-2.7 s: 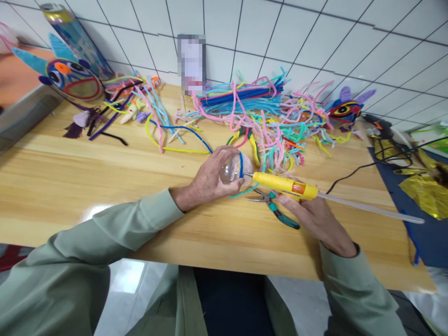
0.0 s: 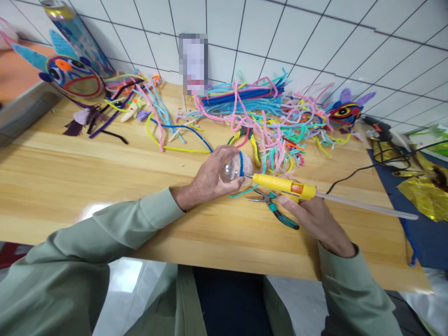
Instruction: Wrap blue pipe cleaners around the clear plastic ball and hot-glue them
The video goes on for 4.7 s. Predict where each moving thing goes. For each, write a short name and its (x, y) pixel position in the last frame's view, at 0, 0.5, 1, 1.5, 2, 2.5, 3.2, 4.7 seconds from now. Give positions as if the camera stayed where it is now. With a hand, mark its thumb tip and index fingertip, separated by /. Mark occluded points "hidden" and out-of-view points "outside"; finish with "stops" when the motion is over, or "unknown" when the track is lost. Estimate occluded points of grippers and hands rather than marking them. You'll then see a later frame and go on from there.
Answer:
yellow hot glue gun: (286, 187) (285, 186) (286, 185) (285, 185) (286, 185) (285, 185) (287, 184) (335, 181)
right hand: (275, 196)/(273, 202) (275, 195)/(268, 196) (275, 194)/(270, 198) (274, 194)/(268, 193) (275, 194)/(270, 196) (274, 194)/(268, 193) (276, 193)/(270, 194) (369, 149)/(355, 155)

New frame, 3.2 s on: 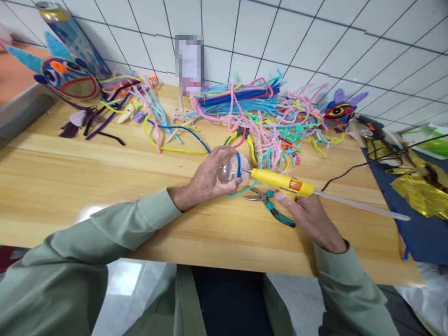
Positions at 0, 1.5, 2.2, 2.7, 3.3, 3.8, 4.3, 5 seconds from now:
yellow hot glue gun: (283, 183) (330, 179) stops
light pink pipe cleaner: hidden hidden (294, 99) (330, 83) (275, 135) (267, 135) (265, 136) (269, 136)
right hand: (273, 192)/(267, 193) (363, 148)/(350, 154) (288, 94)/(288, 98) (348, 56)/(368, 50) (250, 161)/(255, 161) (245, 162)/(246, 162) (242, 162)/(245, 162) (245, 162)/(249, 161)

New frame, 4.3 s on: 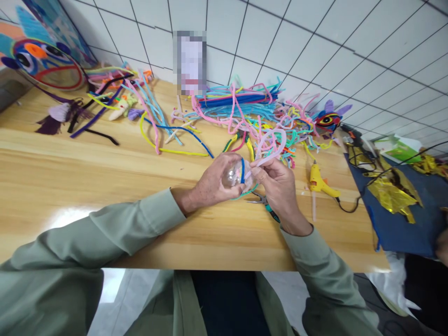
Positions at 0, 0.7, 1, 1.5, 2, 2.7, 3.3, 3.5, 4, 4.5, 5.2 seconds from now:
light pink pipe cleaner: (270, 143) (274, 143) (272, 143) (265, 140) (259, 140) (249, 141) (249, 143) (248, 144) stops
right hand: (247, 167)/(249, 167) (250, 167)/(253, 166) (248, 168)/(251, 167) (246, 171)/(251, 171) (246, 173)/(248, 170) (249, 171)/(246, 170) (253, 175)/(239, 171) (253, 175)/(239, 169) (248, 174)/(239, 167) stops

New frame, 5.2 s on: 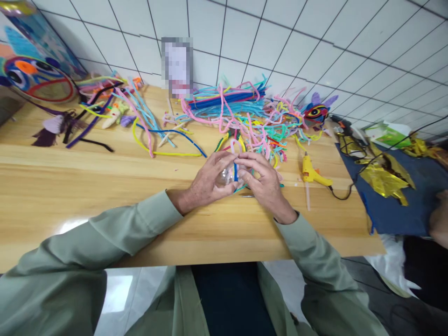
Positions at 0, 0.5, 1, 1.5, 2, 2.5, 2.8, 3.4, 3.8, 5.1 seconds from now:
teal-handled needle-nose pliers: (250, 196) (250, 196) (265, 199) (272, 189) (261, 183) (261, 183) (260, 182) (258, 181) (258, 181) (262, 179)
right hand: (238, 170)/(231, 162) (259, 185)/(254, 173) (263, 204)/(259, 190) (272, 192)/(269, 177) (262, 188)/(258, 174) (262, 189)/(256, 174) (261, 187)/(256, 174) stops

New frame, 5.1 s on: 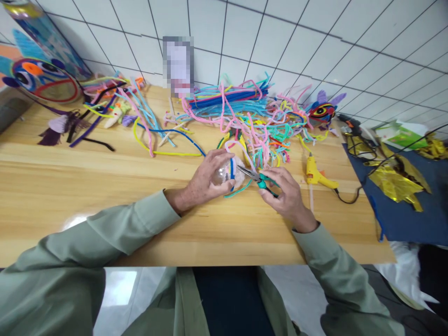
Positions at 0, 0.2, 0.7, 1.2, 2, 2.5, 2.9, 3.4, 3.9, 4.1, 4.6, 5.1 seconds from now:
teal-handled needle-nose pliers: (262, 181) (261, 182) (261, 186) (260, 185) (262, 184) (259, 186) (259, 185) (262, 186) (262, 186) (260, 186) (275, 191) (290, 199)
right hand: (260, 187)/(256, 173) (260, 187)/(255, 172) (260, 191)/(256, 176) (259, 191)/(255, 176) (261, 189)/(257, 175) (260, 191)/(255, 176) (259, 191)/(255, 175) (260, 190)/(256, 176) (261, 189)/(258, 176) (260, 190)/(257, 176) (274, 198)/(271, 185) (268, 194)/(265, 186)

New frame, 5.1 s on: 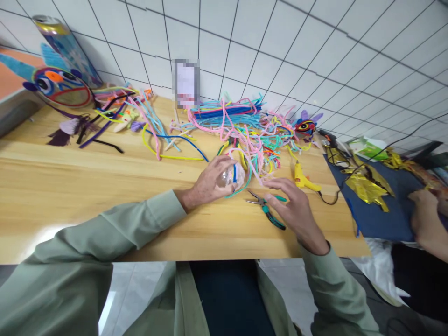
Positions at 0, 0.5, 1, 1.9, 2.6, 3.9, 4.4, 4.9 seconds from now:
light pink pipe cleaner: (242, 152) (238, 153) (240, 152) (242, 151) (242, 154) (239, 160) (245, 162) (247, 186)
right hand: (264, 193)/(261, 186) (244, 179)/(237, 177) (246, 179)/(235, 177) (244, 178)/(238, 179) (243, 180)/(238, 182) (242, 180)/(237, 181) (246, 177)/(234, 170) (243, 177)/(239, 174)

